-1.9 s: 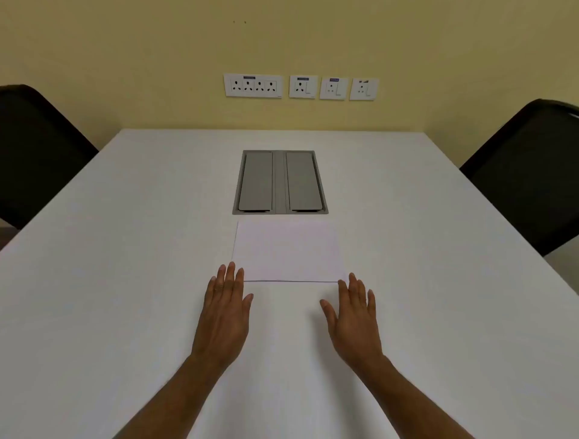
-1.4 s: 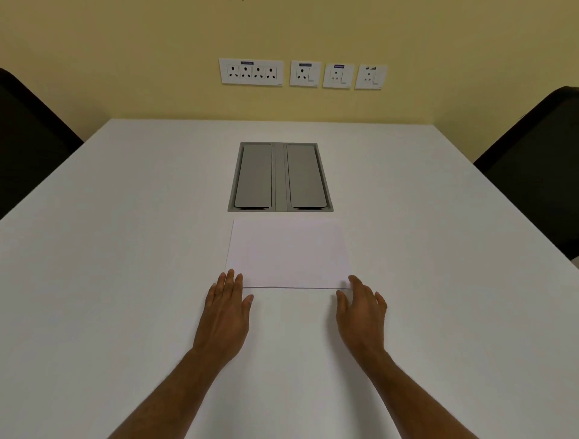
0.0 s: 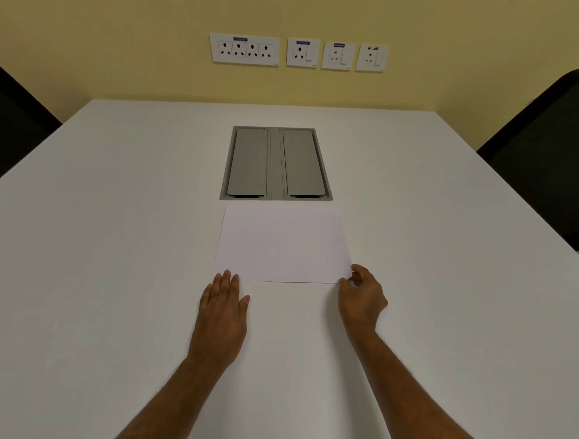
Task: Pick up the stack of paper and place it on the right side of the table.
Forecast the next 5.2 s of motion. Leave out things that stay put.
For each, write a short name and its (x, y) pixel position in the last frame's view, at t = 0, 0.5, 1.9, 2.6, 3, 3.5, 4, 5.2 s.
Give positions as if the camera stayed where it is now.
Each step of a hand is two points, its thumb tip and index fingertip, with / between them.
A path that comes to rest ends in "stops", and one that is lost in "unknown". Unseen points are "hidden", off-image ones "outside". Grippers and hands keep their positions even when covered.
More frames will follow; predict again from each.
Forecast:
left hand: (243, 300)/(233, 273) (245, 297)/(233, 275) (244, 299)/(233, 280) (224, 272)/(212, 259) (227, 276)/(212, 260) (233, 284)/(216, 262) (232, 278)/(216, 259) (222, 276)/(214, 268)
right hand: (347, 283)/(352, 268) (349, 274)/(353, 265) (346, 261)/(349, 268) (357, 276)/(352, 273) (358, 277)/(352, 274) (357, 276)/(357, 267) (356, 277)/(357, 266) (356, 272)/(360, 284)

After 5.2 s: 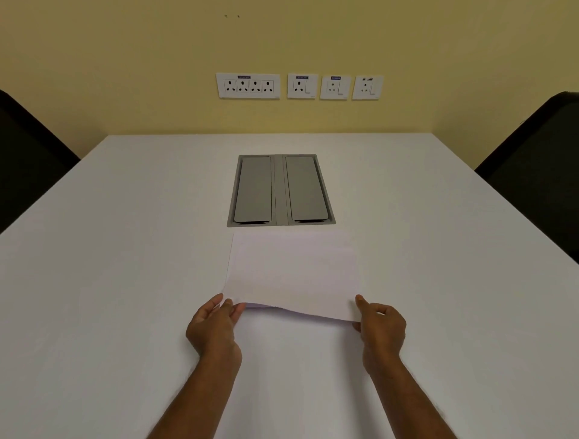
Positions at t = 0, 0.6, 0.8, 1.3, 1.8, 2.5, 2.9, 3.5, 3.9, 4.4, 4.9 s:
white sheet of paper: (293, 273) (305, 297) (322, 301) outside hidden hidden hidden hidden hidden hidden hidden
left hand: (230, 302)/(223, 295) (225, 325)/(221, 309) (233, 344)/(228, 324) outside unknown
right hand: (360, 295)/(366, 307) (381, 324)/(379, 316) (418, 344)/(414, 334) outside unknown

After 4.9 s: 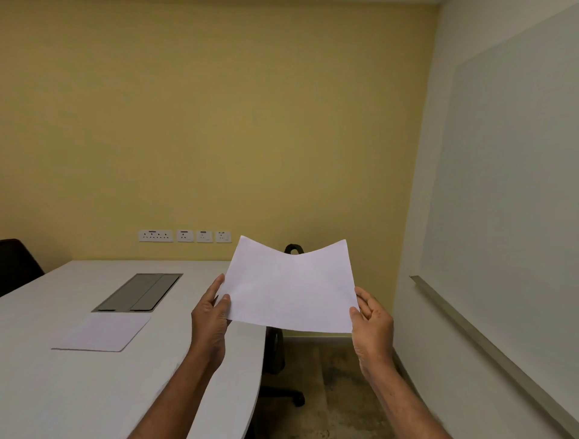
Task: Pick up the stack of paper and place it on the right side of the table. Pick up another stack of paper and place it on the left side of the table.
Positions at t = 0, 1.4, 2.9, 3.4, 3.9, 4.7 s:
white sheet of paper: (291, 290) (243, 260) hidden (232, 305) stops
left hand: (226, 296)/(221, 276) (211, 264)/(215, 253) unknown
right hand: (352, 308)/(357, 289) (271, 267)/(270, 260) unknown

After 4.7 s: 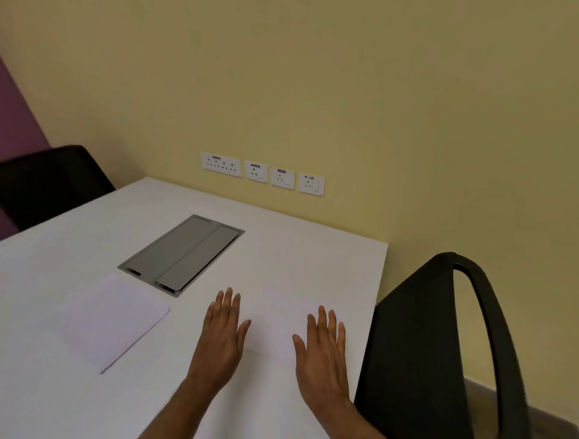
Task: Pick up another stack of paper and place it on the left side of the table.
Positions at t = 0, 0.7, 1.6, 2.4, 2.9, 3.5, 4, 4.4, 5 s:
left hand: (246, 321)/(236, 294) outside unknown
right hand: (299, 335)/(312, 311) outside/(250, 374) unknown

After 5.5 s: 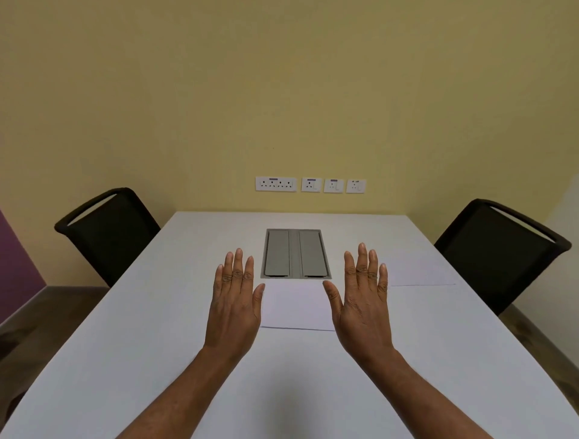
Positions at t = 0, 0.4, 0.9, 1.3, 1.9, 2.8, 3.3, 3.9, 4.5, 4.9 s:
white sheet of paper: (297, 306) (297, 306) (297, 306) (297, 306) (297, 306) (304, 304) (304, 300) (309, 297) (353, 320) (430, 377)
left hand: (259, 287)/(248, 258) (266, 307)/(257, 289) (260, 324)/(256, 311) (259, 326)/(256, 313) (262, 322)/(259, 315) (267, 321)/(263, 321) (267, 315)/(269, 312) (265, 314)/(266, 310) (296, 317)/(298, 316) (362, 352)/(368, 335)
right hand: (330, 282)/(350, 253) (328, 307)/(340, 286) (329, 326)/(338, 314) (331, 329)/(341, 320) (331, 330)/(341, 322) (331, 331)/(340, 325) (331, 331)/(341, 323) (350, 319)/(351, 317) (404, 362)/(403, 357) outside

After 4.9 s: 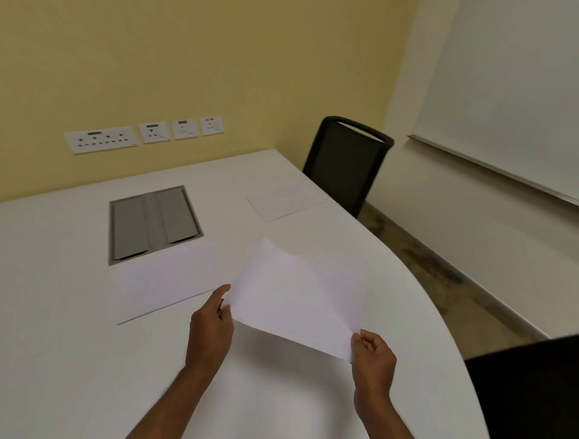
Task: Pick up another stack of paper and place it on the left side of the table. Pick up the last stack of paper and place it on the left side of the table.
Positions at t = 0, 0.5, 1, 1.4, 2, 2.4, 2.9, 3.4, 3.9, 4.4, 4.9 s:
white sheet of paper: (299, 299) (370, 371) (375, 377) (376, 379) (374, 378) (370, 365) (370, 365) (370, 365) (370, 365) hidden hidden
left hand: (225, 307)/(228, 286) (300, 361)/(307, 342) (307, 377)/(312, 360) (307, 384)/(313, 374) (305, 391)/(322, 355) (328, 385)/(321, 354) (316, 379)/(305, 349) (201, 331)/(189, 310) (136, 323)/(117, 309) (135, 324)/(122, 312) (133, 321)/(123, 315)
right hand: (357, 339)/(355, 334) (438, 422)/(437, 407) (441, 432)/(445, 417) (442, 434)/(446, 415) outside/(426, 417) (413, 427)/(425, 403) (396, 405)/(411, 415) (290, 331)/(302, 323) (227, 301)/(229, 285) (212, 292)/(216, 276) (212, 290)/(215, 275)

